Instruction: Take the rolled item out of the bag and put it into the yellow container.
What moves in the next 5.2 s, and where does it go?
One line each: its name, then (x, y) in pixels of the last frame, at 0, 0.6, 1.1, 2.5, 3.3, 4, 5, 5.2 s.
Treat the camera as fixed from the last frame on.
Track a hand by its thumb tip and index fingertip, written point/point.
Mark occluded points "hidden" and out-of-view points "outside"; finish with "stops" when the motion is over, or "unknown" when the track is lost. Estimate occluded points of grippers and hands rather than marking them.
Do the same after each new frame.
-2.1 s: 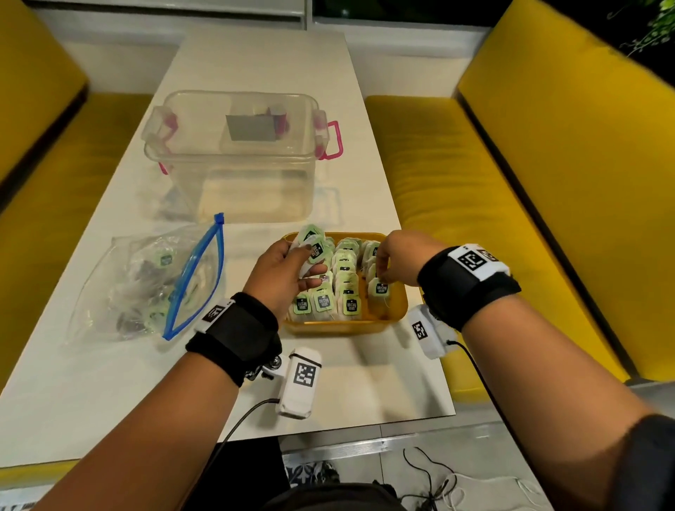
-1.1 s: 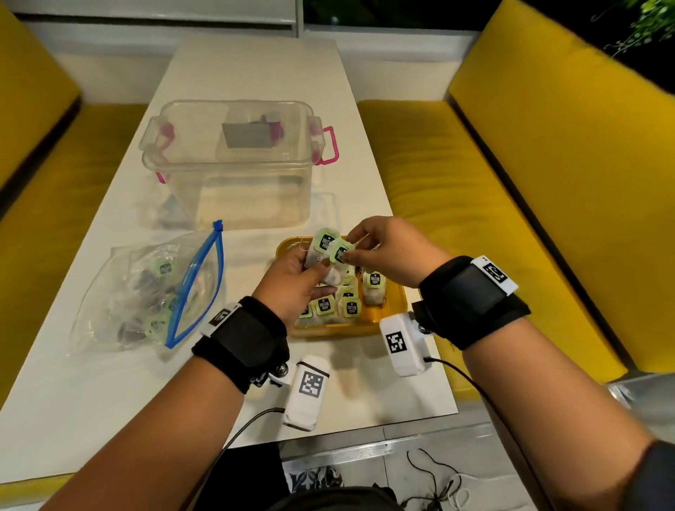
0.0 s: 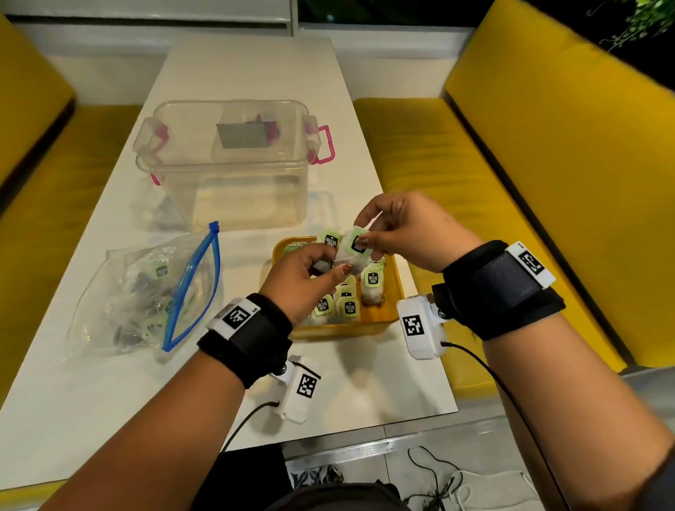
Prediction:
clear zip bag with blue seal: (150, 292) (150, 292) (150, 292) (150, 292) (128, 286) (145, 287) (137, 287) (142, 282)
rolled tea bag with green tag: (355, 248) (377, 300) (375, 291) hidden hidden hidden hidden hidden
rolled tea bag with green tag: (329, 244) (315, 252) (317, 263) (379, 303) hidden hidden hidden hidden
rolled tea bag with green tag: hidden hidden hidden hidden hidden hidden (167, 301) (191, 299)
rolled tea bag with green tag: hidden hidden hidden hidden hidden hidden (150, 245) (170, 243)
left hand: (351, 265)/(349, 263) (321, 271)/(329, 260) (326, 279)/(302, 264) (274, 287)/(272, 265) (181, 240)/(186, 225) (97, 323)/(103, 294) (84, 315)/(88, 289) (86, 308)/(87, 285)
right hand: (358, 240)/(358, 233) (378, 286)/(378, 284) (383, 266)/(383, 266) (381, 289)/(377, 290) (244, 277)/(245, 281) (161, 301)/(165, 307) (144, 270)/(149, 266) (164, 280)/(176, 264)

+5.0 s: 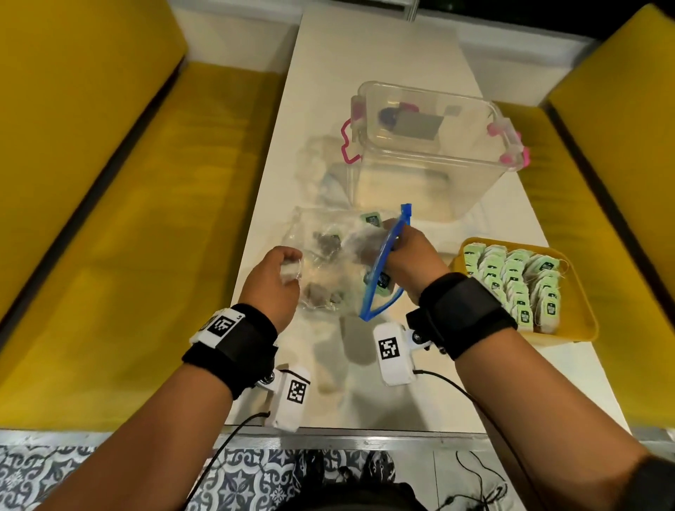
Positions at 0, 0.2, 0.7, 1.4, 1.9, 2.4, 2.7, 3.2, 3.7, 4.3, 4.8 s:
clear zip bag with blue seal: (343, 261) (342, 256) (331, 252) (309, 254) stops
rolled tea bag with green tag: (378, 280) (408, 285) (494, 288) (466, 307) (471, 283) (480, 274) (479, 273) (537, 275) (556, 269) (566, 275) (598, 326)
rolled tea bag with green tag: (370, 224) (395, 227) (459, 227) (420, 259) (409, 241) (419, 248) (418, 245) (450, 245) (490, 250) (494, 254) (489, 257)
rolled tea bag with green tag: hidden (392, 282) (465, 285) hidden hidden (447, 290) (444, 289) (467, 295) (498, 307) (496, 308) (493, 311)
rolled tea bag with green tag: hidden hidden (445, 250) (423, 278) (424, 281) (429, 288) (427, 287) (453, 267) (488, 273) (489, 274) (484, 278)
left hand: (292, 279)/(302, 256) (295, 273)/(302, 251) (323, 247)/(307, 230) (419, 241)/(458, 244) (429, 253)/(448, 249) (440, 263)/(456, 262) (441, 261)/(454, 259) (478, 263)/(479, 253) (528, 279)/(516, 266) (519, 281)/(516, 266) (518, 283)/(507, 270)
right hand: (361, 248)/(362, 244) (387, 262)/(391, 247) (448, 262)/(456, 250) (427, 284)/(420, 255) (473, 302)/(473, 278) (488, 273)/(474, 257) (500, 272)/(471, 267) (523, 247)/(511, 252) (525, 249)/(535, 244) (554, 259)/(552, 256) (579, 316)/(576, 314)

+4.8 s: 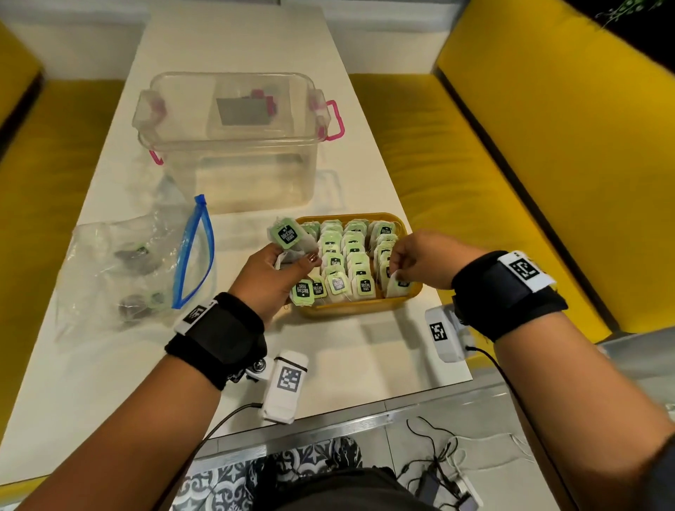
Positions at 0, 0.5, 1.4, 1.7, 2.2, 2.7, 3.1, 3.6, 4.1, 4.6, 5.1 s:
rolled tea bag with green tag: (291, 236) (293, 238) (329, 231) (336, 234) (354, 248) (365, 284) (364, 285) hidden hidden hidden hidden
rolled tea bag with green tag: (303, 290) (303, 294) (295, 284) (299, 280) (305, 288) (294, 288) (290, 284) (287, 262) (308, 246) (333, 230) (360, 238)
rolled tea bag with green tag: (287, 258) (289, 260) (285, 246) (289, 244) (294, 253) (281, 254) (276, 252) (268, 238) (270, 243) (286, 247) (315, 252)
left hand: (319, 256)/(313, 245) (317, 259)/(312, 247) (311, 246)/(308, 237) (314, 241)/(313, 230) (320, 249)/(321, 241) (305, 248)/(305, 242) (298, 244)/(298, 242) (282, 225)/(291, 233) (296, 235)/(298, 238) (315, 233)/(318, 239) (340, 251)/(338, 249)
right hand: (397, 275)/(393, 274) (391, 249)/(383, 253) (336, 225)/(335, 222) (348, 231)/(343, 228) (362, 241)/(358, 240) (370, 271)/(362, 280) (361, 260)/(352, 260) (290, 269)/(296, 258) (320, 231)/(313, 228) (343, 224)/(349, 228) (368, 229)/(366, 225)

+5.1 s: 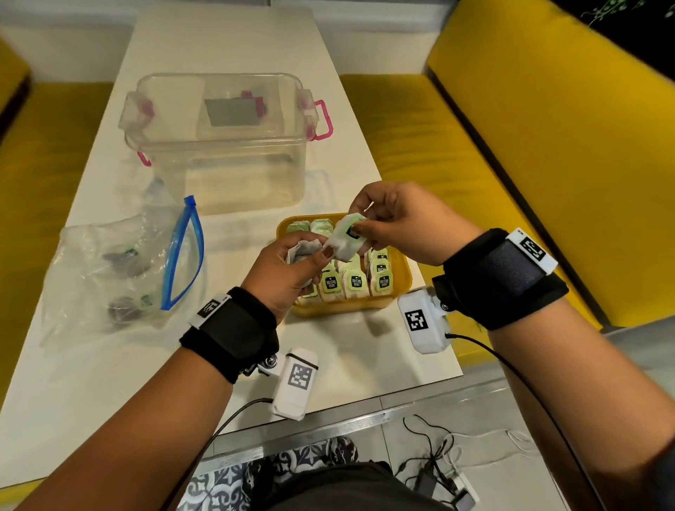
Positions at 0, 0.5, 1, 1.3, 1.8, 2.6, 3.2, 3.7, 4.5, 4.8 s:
rolled tea bag with green tag: (347, 236) (381, 280) (381, 280) (381, 280) (381, 280) (381, 280) (381, 280) hidden hidden hidden
rolled tea bag with green tag: (303, 251) (298, 256) (295, 255) (291, 260) (270, 262) (274, 247) (334, 241) (355, 284) hidden hidden
rolled tea bag with green tag: hidden hidden hidden (286, 288) (259, 295) (243, 284) (263, 288) (277, 290) (272, 272) (288, 250)
left hand: (328, 249)/(326, 247) (321, 250)/(320, 251) (319, 248)/(317, 249) (278, 223)/(318, 253) (255, 228)/(290, 258) (263, 239)/(259, 241) (304, 250)/(305, 253) (288, 248)/(296, 255) (238, 206)/(289, 217) (274, 245)/(271, 238)
right hand: (355, 226)/(353, 222) (385, 274)/(373, 273) (389, 262)/(382, 261) (356, 246)/(354, 238) (278, 258)/(283, 258) (277, 223)/(283, 239) (335, 236)/(337, 233) (357, 279)/(349, 269) (277, 270)/(287, 268) (292, 253)/(303, 248)

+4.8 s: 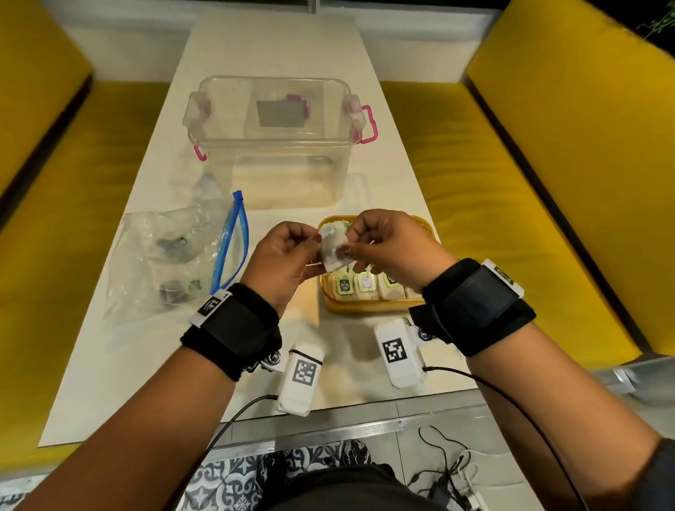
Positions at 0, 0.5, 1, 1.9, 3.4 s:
rolled tea bag with green tag: (334, 247) (340, 244) (351, 229) (372, 232) (415, 280)
left hand: (321, 241)/(319, 234) (335, 230)/(334, 225) (336, 235)/(338, 217) (367, 255)/(360, 223) (322, 258)/(309, 242)
right hand: (339, 250)/(348, 246) (342, 222)/(349, 228) (369, 220)/(371, 228) (389, 224)/(384, 196) (417, 261)/(420, 252)

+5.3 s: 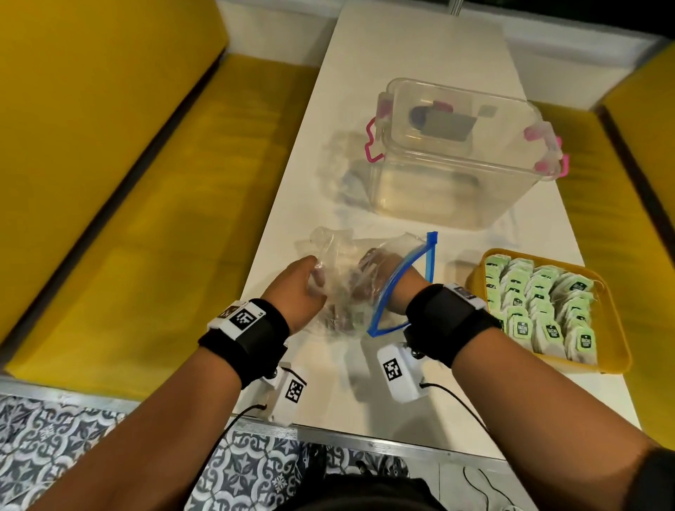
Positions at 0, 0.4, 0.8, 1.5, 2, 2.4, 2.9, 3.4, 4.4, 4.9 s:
clear zip bag with blue seal: (364, 282) (377, 286) (381, 293) (382, 294) (396, 272) stops
bunch of green-tagged tea bags: (344, 316) (346, 307) (348, 310) (410, 325) (512, 302) (540, 279) (512, 303) (508, 305) (527, 316) (523, 319)
rolled tea bag with green tag: hidden hidden hidden hidden (515, 271) (539, 238) (512, 261) (529, 273) (530, 270) (542, 285)
left hand: (321, 293)/(321, 283) (317, 282)/(324, 277) (323, 284)/(327, 279) (304, 281)/(313, 277) (326, 257)/(299, 235) (475, 191)/(507, 222) (490, 264)/(510, 260) (492, 280)/(504, 266) (531, 295)/(521, 296) (526, 305)/(523, 301)

